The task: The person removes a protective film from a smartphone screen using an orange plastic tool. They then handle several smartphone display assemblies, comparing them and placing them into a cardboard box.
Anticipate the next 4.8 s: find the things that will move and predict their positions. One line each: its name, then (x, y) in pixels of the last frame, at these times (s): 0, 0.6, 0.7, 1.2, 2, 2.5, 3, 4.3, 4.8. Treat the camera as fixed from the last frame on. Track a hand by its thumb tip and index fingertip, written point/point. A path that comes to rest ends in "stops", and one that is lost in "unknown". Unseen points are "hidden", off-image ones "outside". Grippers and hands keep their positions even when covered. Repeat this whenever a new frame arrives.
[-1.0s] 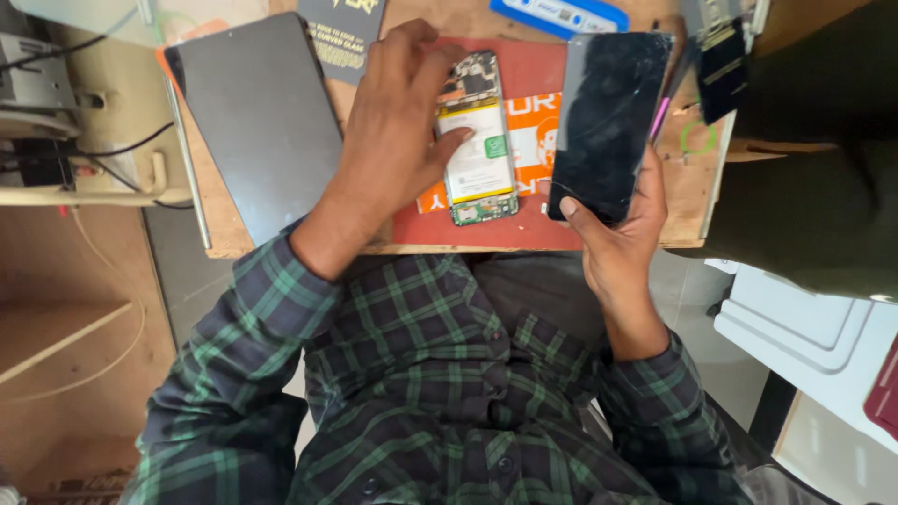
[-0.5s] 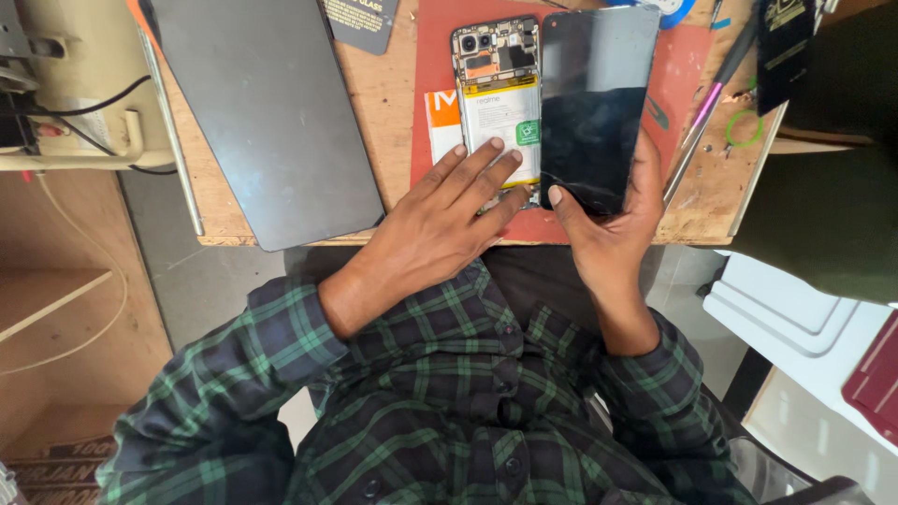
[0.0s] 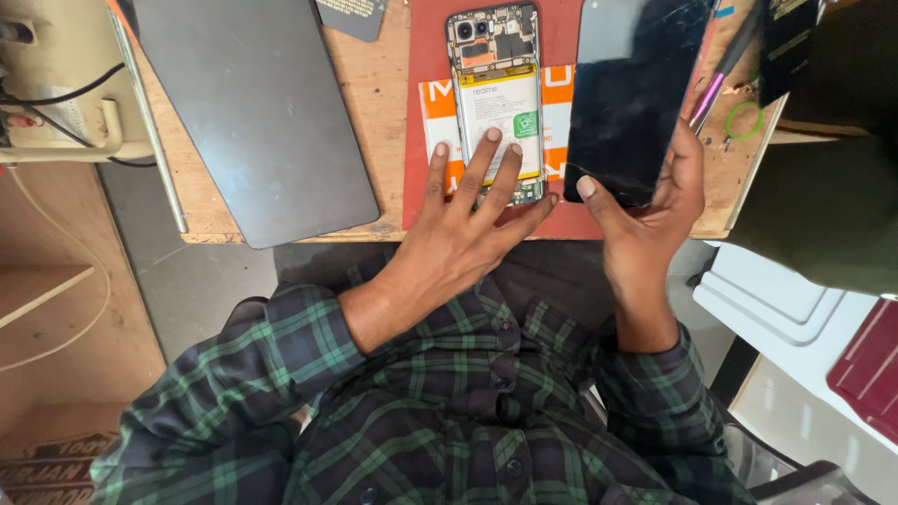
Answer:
opened smartphone with exposed battery: (498, 107) (493, 103) (493, 101) (498, 102) (494, 104) (491, 108) (490, 112) (488, 120) (488, 124)
cracked black phone display assembly: (636, 95) (597, 92) (601, 91) (585, 99) (586, 95) (579, 97) (582, 107) (573, 82) (577, 98)
left hand: (511, 237)/(548, 193) (500, 228)/(543, 193) (502, 228)/(542, 194) (505, 227)/(516, 193) (496, 236)/(529, 193) (508, 224)/(541, 181) (516, 220)/(544, 180) (488, 261)/(520, 199) (488, 264)/(518, 205)
right hand: (576, 171)/(657, 103) (565, 163)/(628, 111) (567, 164)/(631, 108) (560, 172)/(616, 107) (557, 158)/(613, 83) (562, 171)/(613, 101) (561, 178)/(618, 103) (533, 126)/(521, 95) (509, 118)/(521, 107)

